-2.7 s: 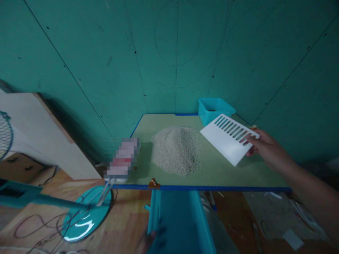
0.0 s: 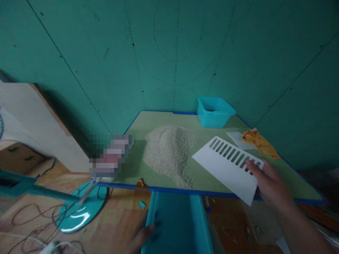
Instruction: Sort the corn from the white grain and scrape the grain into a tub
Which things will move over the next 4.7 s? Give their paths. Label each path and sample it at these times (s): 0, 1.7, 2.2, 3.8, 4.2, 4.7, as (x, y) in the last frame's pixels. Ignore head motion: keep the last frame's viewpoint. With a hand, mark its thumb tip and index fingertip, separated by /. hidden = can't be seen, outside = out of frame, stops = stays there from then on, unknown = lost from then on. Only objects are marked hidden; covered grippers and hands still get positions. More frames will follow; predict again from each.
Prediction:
white slotted plastic scraper: (231, 167) (227, 161) (222, 170) (232, 157) (218, 162) (217, 173)
left hand: (153, 218)/(154, 207) (152, 216)/(153, 198) (151, 215)/(155, 200) (150, 218)/(155, 203) (147, 219)/(155, 200) (149, 221)/(157, 199)
right hand: (246, 159)/(246, 165) (241, 154)/(244, 162) (236, 159)/(240, 168) (247, 152)/(248, 159) (232, 155)/(235, 162) (229, 161)/(233, 170)

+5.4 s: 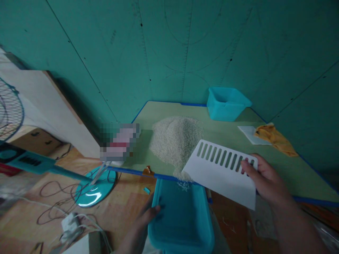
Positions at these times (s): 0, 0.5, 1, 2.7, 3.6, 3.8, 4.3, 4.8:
white slotted plastic scraper: (224, 170) hidden hidden (230, 145) (228, 159) (227, 166) stops
teal plastic tub: (181, 215) (179, 215) (176, 209) (177, 211) (179, 213) (179, 214) (181, 215) (181, 216)

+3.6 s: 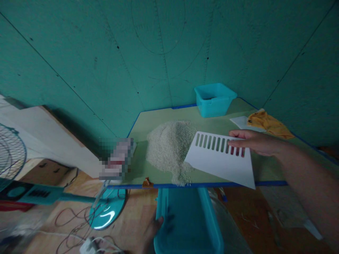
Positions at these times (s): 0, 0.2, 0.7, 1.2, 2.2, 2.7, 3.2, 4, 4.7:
white slotted plastic scraper: (221, 157) (222, 163) (221, 163) (220, 161) (220, 156) (220, 164) (226, 138) (221, 164) (219, 156)
teal plastic tub: (187, 221) (187, 222) (188, 223) (188, 224) (189, 224) (189, 225) stops
left hand: (163, 214)/(165, 201) (161, 213)/(167, 209) (158, 217)/(166, 206) stops

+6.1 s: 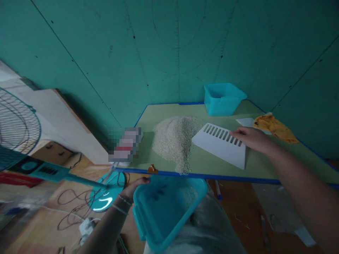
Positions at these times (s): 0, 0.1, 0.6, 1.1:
teal plastic tub: (167, 209) (167, 210) (177, 204) (173, 190)
left hand: (150, 180)/(155, 177) (149, 184)/(155, 184) (158, 214)/(162, 198) (169, 193)/(161, 187)

